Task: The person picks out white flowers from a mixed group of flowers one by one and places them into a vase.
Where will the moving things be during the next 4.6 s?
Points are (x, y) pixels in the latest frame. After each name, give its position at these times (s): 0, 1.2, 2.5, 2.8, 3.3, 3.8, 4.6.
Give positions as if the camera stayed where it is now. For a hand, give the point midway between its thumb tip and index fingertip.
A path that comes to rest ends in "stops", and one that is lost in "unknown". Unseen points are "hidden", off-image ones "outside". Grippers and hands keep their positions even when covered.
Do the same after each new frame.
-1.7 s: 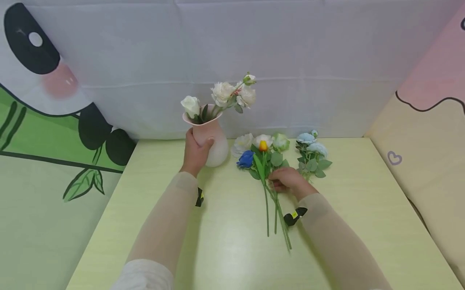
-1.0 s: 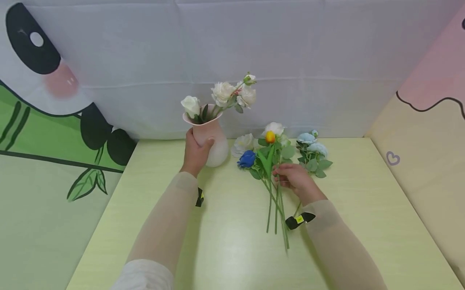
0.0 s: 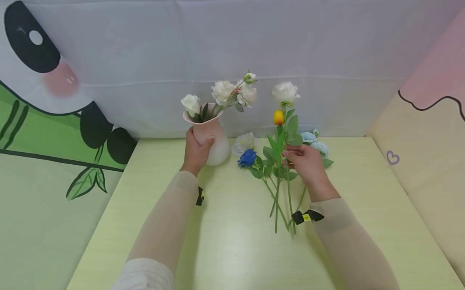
white rose with leafy stem: (286, 129) (284, 127) (283, 109) (282, 99) (271, 80) (244, 51) (221, 3)
yellow-orange tulip: (278, 143) (272, 160) stops
right hand: (278, 150) (278, 149) (271, 135) (270, 127) (259, 113) (236, 88) (210, 38)

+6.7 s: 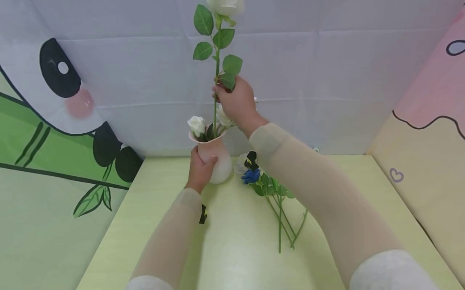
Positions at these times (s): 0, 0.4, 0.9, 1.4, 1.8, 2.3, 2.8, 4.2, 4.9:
white rose with leafy stem: (218, 55) (214, 67) (213, 80) (216, 88) (218, 92) (215, 97) (223, 102) (219, 107) (219, 107)
right hand: (208, 85) (206, 97) (208, 110) (211, 117) (211, 120) (211, 125) (212, 128) (225, 132) (253, 131)

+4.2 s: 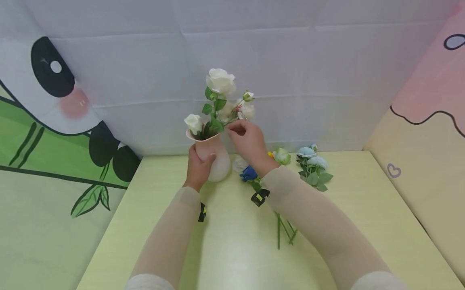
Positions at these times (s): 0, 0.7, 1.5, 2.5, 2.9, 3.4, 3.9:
white ruffled iris flower: (240, 164) (240, 164) (240, 164) (240, 164) (240, 164) (240, 164) (253, 160)
right hand: (222, 130) (250, 129) (259, 159) (270, 190) (269, 193) stops

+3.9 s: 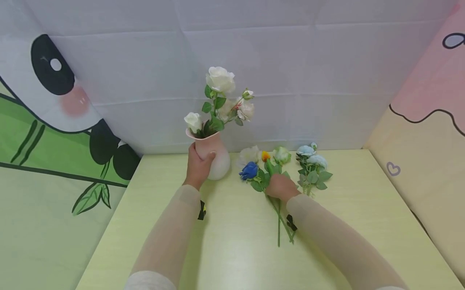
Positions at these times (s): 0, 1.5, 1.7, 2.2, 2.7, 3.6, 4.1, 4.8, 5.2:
white ruffled iris flower: (251, 158) (254, 163) (254, 163) (253, 162) (254, 154) (262, 142) (270, 131) (278, 104) (274, 91)
right hand: (265, 191) (264, 177) (262, 176) (261, 175) (257, 168) (261, 161) (263, 150) (268, 126) (262, 110)

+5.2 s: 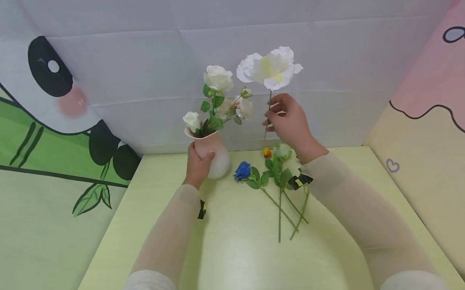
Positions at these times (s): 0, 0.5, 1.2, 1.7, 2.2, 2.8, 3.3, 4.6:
white ruffled iris flower: (271, 89) (253, 73) (207, 69) (192, 72) (190, 82) (195, 94) (201, 82) (198, 111)
right hand: (260, 109) (244, 95) (208, 91) (193, 92) (190, 95) (194, 106) (199, 95) (203, 121)

